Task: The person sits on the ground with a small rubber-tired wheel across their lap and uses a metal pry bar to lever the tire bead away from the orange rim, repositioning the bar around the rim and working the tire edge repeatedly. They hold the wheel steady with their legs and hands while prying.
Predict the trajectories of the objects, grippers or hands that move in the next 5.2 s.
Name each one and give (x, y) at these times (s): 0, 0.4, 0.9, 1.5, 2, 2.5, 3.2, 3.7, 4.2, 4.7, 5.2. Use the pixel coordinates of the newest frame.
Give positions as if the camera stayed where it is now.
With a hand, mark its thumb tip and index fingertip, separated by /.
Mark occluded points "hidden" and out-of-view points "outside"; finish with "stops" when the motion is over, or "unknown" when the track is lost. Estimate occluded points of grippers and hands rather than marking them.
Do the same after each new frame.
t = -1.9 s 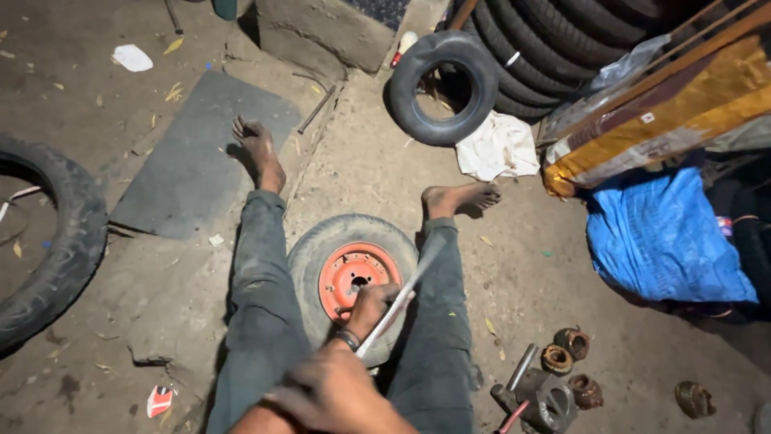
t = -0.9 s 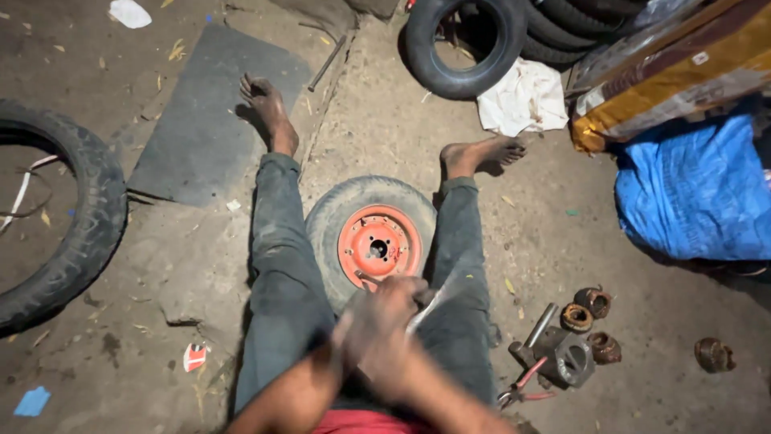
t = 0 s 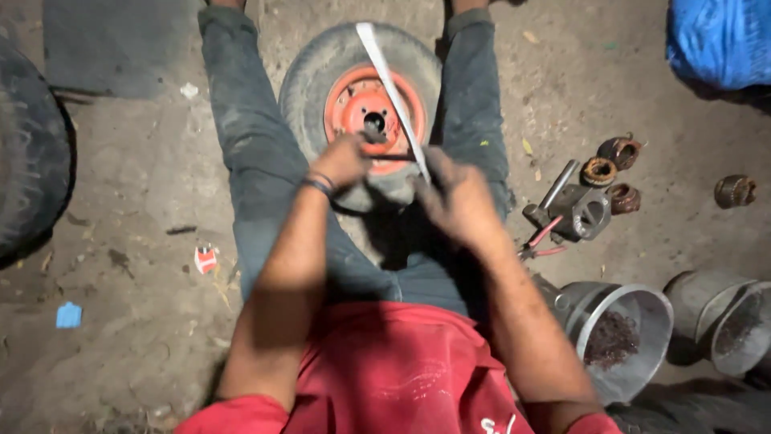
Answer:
metal T-handle wrench with flat silver crossbar: (412, 145) (394, 150) (433, 166) (449, 156) (402, 144) (416, 123) (495, 61) (501, 45) (448, 80) (419, 73) (418, 76)
left hand: (366, 163)/(380, 143) (334, 114)/(328, 118) (344, 133)/(345, 133) (336, 140)/(338, 138) (337, 144)/(336, 136) (254, 172)/(231, 180) (264, 268)/(255, 271) (296, 299)/(290, 302) (171, 270)/(160, 263) (318, 183)/(298, 149) (341, 191)/(311, 158)
right hand: (408, 180)/(413, 150) (411, 186)/(411, 165) (441, 202)/(443, 189) (454, 194)/(458, 180) (418, 175)/(428, 161) (423, 154)/(441, 145) (485, 96)/(501, 85) (493, 83)/(511, 66) (442, 114)/(467, 99) (415, 111)/(442, 100) (409, 114)/(442, 100)

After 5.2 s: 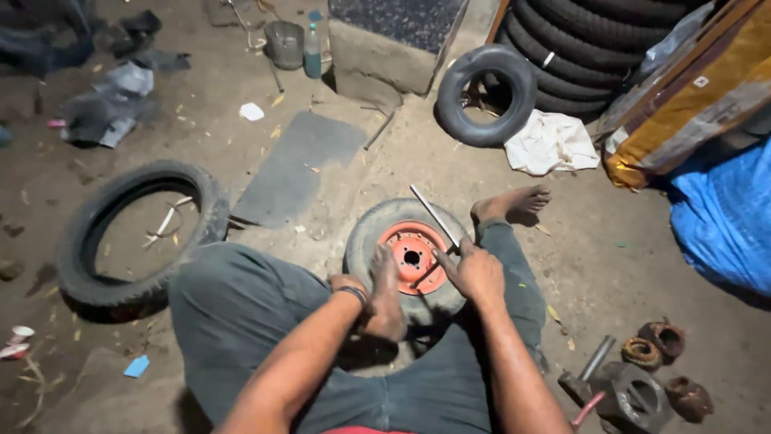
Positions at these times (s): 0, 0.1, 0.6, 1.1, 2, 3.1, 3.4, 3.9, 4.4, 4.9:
metal T-handle wrench with flat silver crossbar: (446, 231) (447, 234) (431, 245) (428, 266) (406, 287) (399, 279) (403, 303) (409, 310) (419, 283) (418, 271)
left hand: (377, 320)/(361, 291) (386, 335)/(370, 305) (389, 340)/(386, 336) (430, 221)/(424, 200) (388, 281)/(364, 279) (383, 251)/(367, 250) (398, 276)/(375, 278) (379, 335)/(374, 335) (409, 324)/(402, 336) (419, 285)/(412, 281)
right hand: (437, 255)/(465, 252) (435, 255)/(464, 255) (428, 273)/(449, 271) (420, 284)/(439, 283) (415, 303)/(437, 293) (416, 312)/(425, 293) (418, 332)/(433, 330) (431, 276)/(442, 271) (417, 249)/(455, 217) (440, 314)/(449, 294)

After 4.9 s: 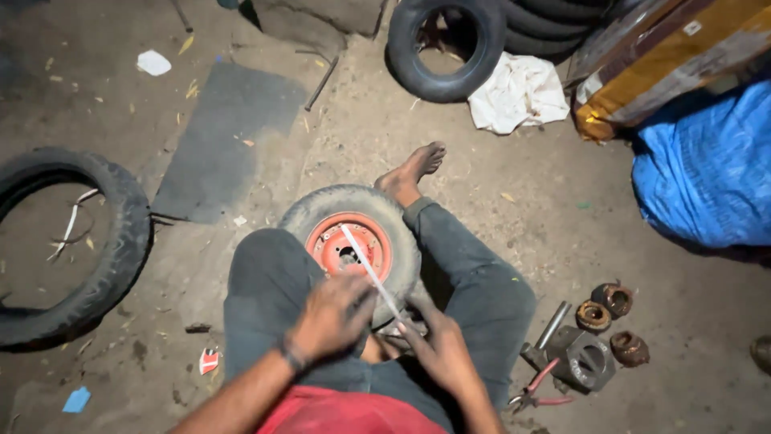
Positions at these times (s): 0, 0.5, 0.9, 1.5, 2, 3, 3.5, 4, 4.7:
metal T-handle wrench with flat silver crossbar: (376, 281) (375, 274) (373, 272) (378, 260) (384, 265) (377, 260) (382, 268) stops
left hand: (378, 303)/(370, 295) (342, 325)/(324, 288) (374, 356)/(354, 320) (352, 264)/(341, 229) (392, 319)/(376, 297) (380, 347)/(382, 320) (375, 253)/(349, 243) (390, 321)/(375, 295) (391, 299)/(389, 247)
right hand: (402, 325)/(411, 297) (433, 222)/(444, 214) (356, 284)/(371, 230) (422, 268)/(419, 264) (382, 271)/(379, 225) (370, 276)/(375, 230) (423, 251)/(427, 250) (375, 268)/(377, 235) (392, 206)/(431, 175)

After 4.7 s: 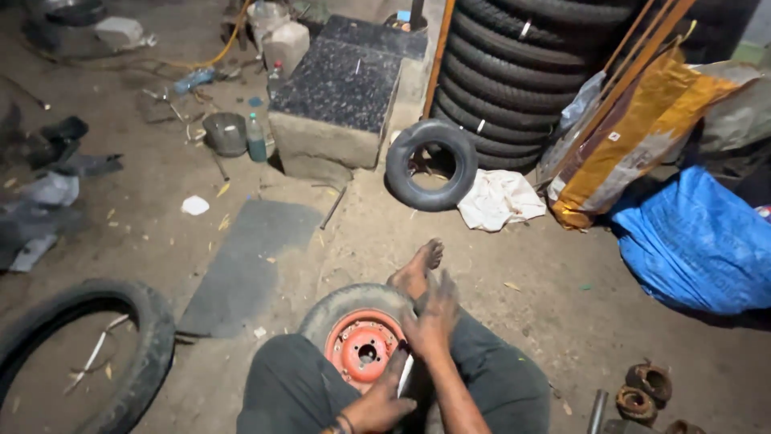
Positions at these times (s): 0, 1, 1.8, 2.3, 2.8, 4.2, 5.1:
metal T-handle wrench with flat silver crossbar: (406, 371) (431, 380) (429, 397) (426, 376) (461, 376) (457, 370) (465, 365)
left hand: (417, 408)/(408, 348) (441, 374)/(430, 381) (447, 387)/(437, 389) (435, 378)/(427, 386) (453, 377)/(456, 368) (448, 377)/(448, 369) (444, 388)/(443, 381)
right hand: (407, 305)/(439, 272) (454, 338)/(466, 336) (469, 363)/(476, 374) outside (432, 339)/(448, 332) (437, 402)/(437, 358) (446, 414)/(455, 396)

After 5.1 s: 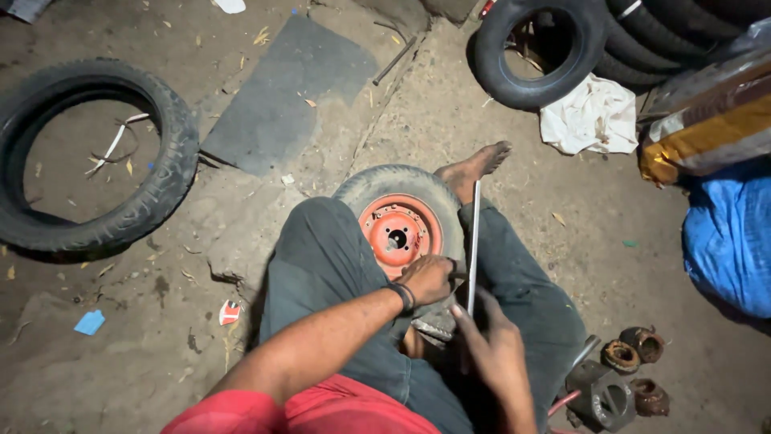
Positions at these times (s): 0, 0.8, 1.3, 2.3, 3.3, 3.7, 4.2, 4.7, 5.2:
metal T-handle wrench with flat silver crossbar: (472, 268) (485, 278) (464, 267) (434, 270) (448, 252) (448, 252) (448, 252) (434, 251) (438, 282)
left hand: (452, 284)/(453, 277) (393, 238)/(393, 237) (396, 273)/(390, 277) (405, 266)/(400, 269) (390, 240)/(388, 249) (388, 238)/(385, 245) (388, 243)/(388, 250) (391, 215)/(386, 201) (410, 270)/(403, 259)
right hand: (458, 312)/(470, 299) (487, 298)/(492, 279) (461, 285)/(472, 281) (457, 291)/(473, 274) (385, 344)/(382, 309) (378, 352)/(371, 313) (373, 345)/(373, 314) (472, 284)/(501, 262) (477, 286)/(483, 276)

